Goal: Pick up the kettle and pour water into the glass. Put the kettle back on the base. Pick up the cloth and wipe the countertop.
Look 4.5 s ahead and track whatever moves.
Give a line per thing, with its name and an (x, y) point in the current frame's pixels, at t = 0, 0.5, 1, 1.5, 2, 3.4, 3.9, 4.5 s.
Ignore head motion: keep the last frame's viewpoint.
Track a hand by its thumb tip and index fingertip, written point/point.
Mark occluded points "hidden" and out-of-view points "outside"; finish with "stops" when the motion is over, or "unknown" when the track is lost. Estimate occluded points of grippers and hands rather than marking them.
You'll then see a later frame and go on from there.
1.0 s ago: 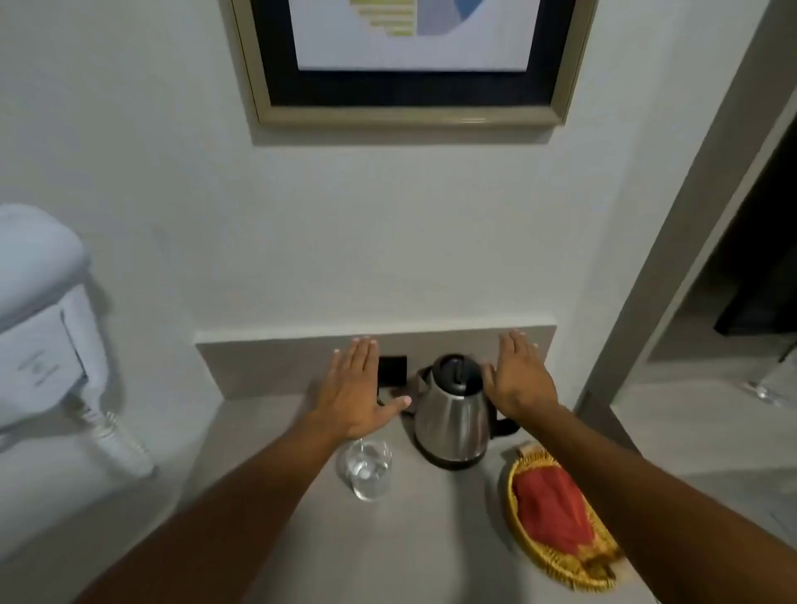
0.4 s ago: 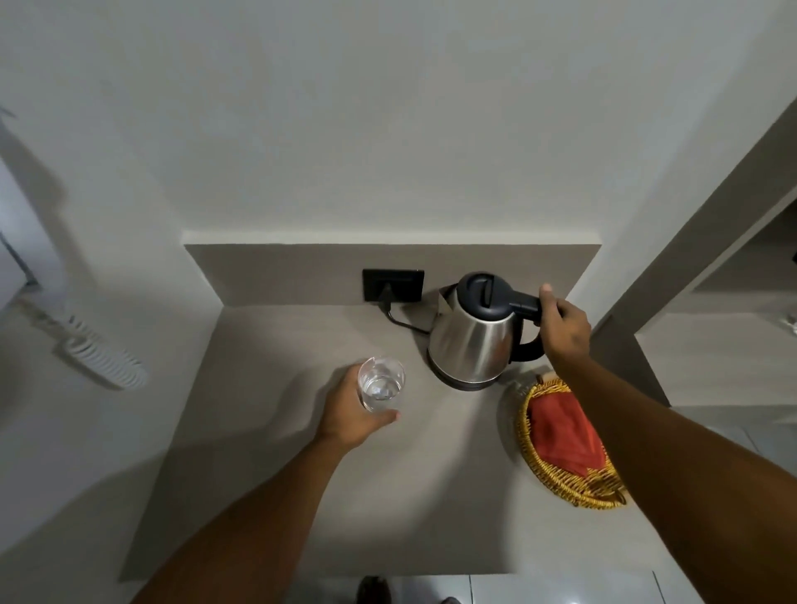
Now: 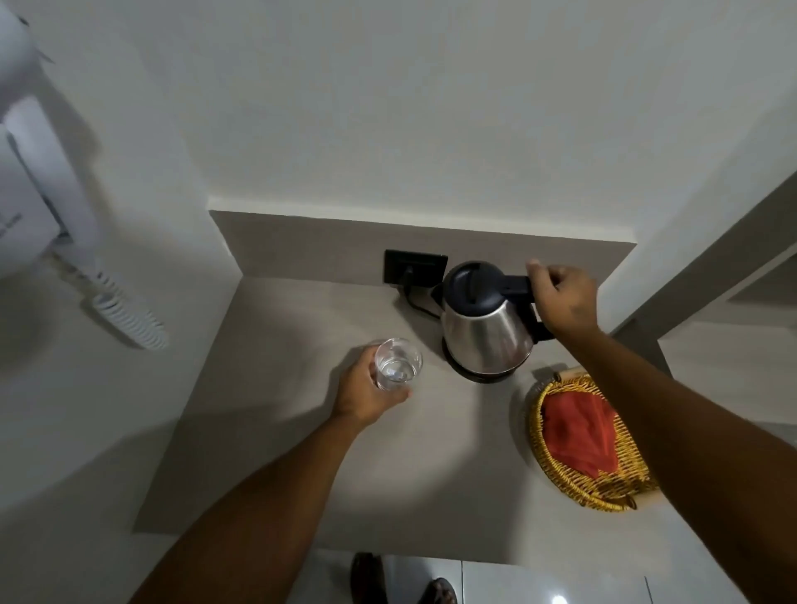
stainless steel kettle with black handle: (483, 321) (461, 336) (464, 324) (469, 304) (471, 294) (491, 315) (498, 323) (495, 321)
red cloth: (579, 432) (579, 432) (579, 432) (579, 432) (579, 432) (579, 432) (579, 432) (559, 424)
right hand: (532, 260)/(531, 294) (415, 289)/(444, 297) (403, 284)/(434, 286) (404, 271)/(437, 271) (404, 259)/(435, 260) (561, 288)/(552, 303) (564, 291)/(557, 309) (572, 373)/(583, 369)

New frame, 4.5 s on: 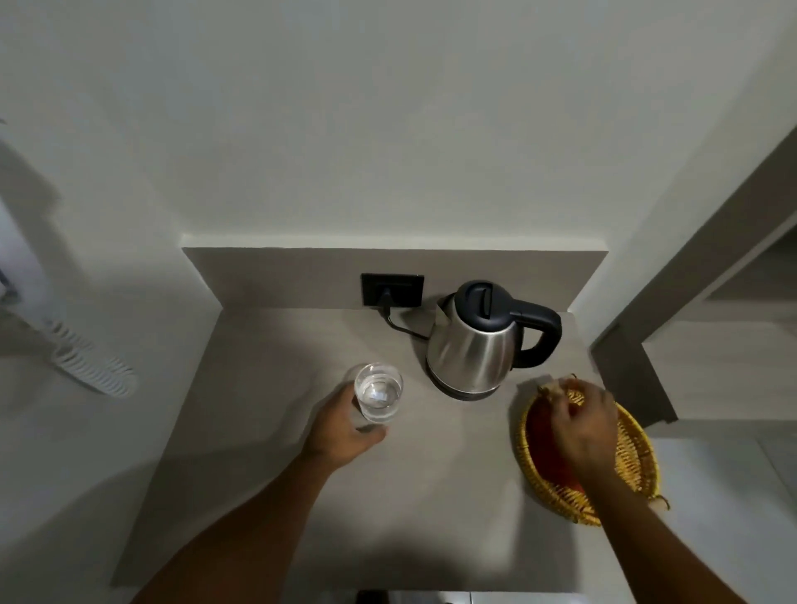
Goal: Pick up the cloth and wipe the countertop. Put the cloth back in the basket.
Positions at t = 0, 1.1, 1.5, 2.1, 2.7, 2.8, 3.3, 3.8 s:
clear drinking glass: (377, 391) (382, 394) (376, 371) (342, 361) (349, 386) (356, 390) (361, 396) (365, 397)
red cloth: (548, 442) (460, 432) (382, 441) (370, 446) (415, 412) (423, 419) (436, 414) (561, 426)
left hand: (385, 431)/(370, 385) (400, 425)/(375, 373) (399, 399)/(380, 353) (362, 389)/(338, 343) (369, 414)/(350, 366) (375, 419)/(356, 370) (376, 423)/(356, 377) (374, 435)/(340, 393)
right hand: (557, 388)/(568, 383) (441, 450)/(460, 423) (374, 473)/(377, 439) (362, 483)/(361, 454) (408, 436)/(416, 410) (416, 444)/(424, 417) (427, 435)/(439, 407) (541, 431)/(560, 415)

